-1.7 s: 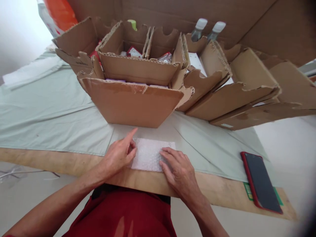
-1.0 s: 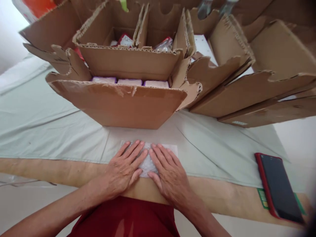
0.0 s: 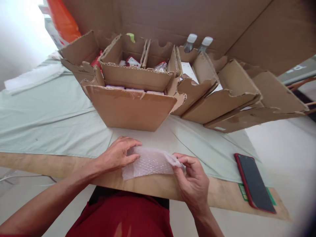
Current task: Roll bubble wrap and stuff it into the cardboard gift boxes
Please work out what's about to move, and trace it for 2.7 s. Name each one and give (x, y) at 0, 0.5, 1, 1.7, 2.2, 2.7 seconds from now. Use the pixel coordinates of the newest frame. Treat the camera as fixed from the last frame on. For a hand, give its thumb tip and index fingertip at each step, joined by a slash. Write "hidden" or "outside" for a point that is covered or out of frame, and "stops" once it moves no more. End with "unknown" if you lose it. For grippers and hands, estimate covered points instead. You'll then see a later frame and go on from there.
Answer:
folded bubble wrap sheet: (150, 163) (148, 146) (126, 79) (137, 88) (135, 88) (138, 89)
left hand: (137, 153)/(140, 145) (113, 136)/(118, 139) (112, 71)/(112, 77) (122, 78)/(119, 84) (126, 70)/(128, 80) (125, 96)/(133, 94)
right hand: (174, 161)/(175, 161) (188, 151)/(189, 136) (163, 84)/(165, 88) (164, 88)/(161, 91) (161, 89)/(161, 92) (157, 88)/(155, 92)

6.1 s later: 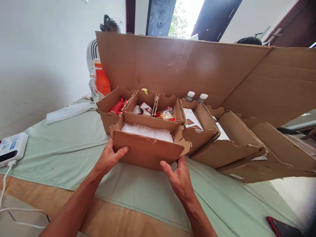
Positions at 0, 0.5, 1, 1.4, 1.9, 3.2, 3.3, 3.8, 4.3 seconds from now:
folded bubble wrap sheet: (147, 132) (149, 156) (147, 163) (32, 134) (56, 110) (97, 101) stops
open brown cardboard box: (147, 145) (151, 172) (155, 176) (49, 148) (71, 120) (89, 111) stops
left hand: (129, 145)/(125, 135) (124, 174)/(124, 154) (117, 184)/(113, 152) (33, 165)/(21, 159) (72, 131)/(48, 126) (96, 127)/(90, 121) (95, 128)/(89, 122) (96, 133)/(89, 124) (99, 133)/(96, 129)
right hand: (165, 159)/(171, 146) (176, 188)/(180, 178) (162, 187)/(167, 174) (88, 138)/(92, 119) (98, 150)/(97, 137) (86, 171)/(91, 162) (82, 183)/(89, 172) (121, 221)/(117, 215) (181, 135)/(175, 124)

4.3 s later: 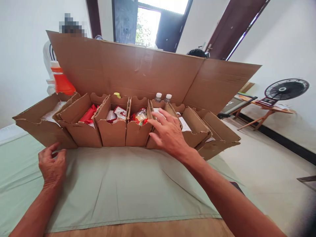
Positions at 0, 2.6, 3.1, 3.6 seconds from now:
right hand: (152, 133)/(146, 124) (207, 134)/(204, 127) (206, 142)/(201, 143) (190, 180)/(186, 173)

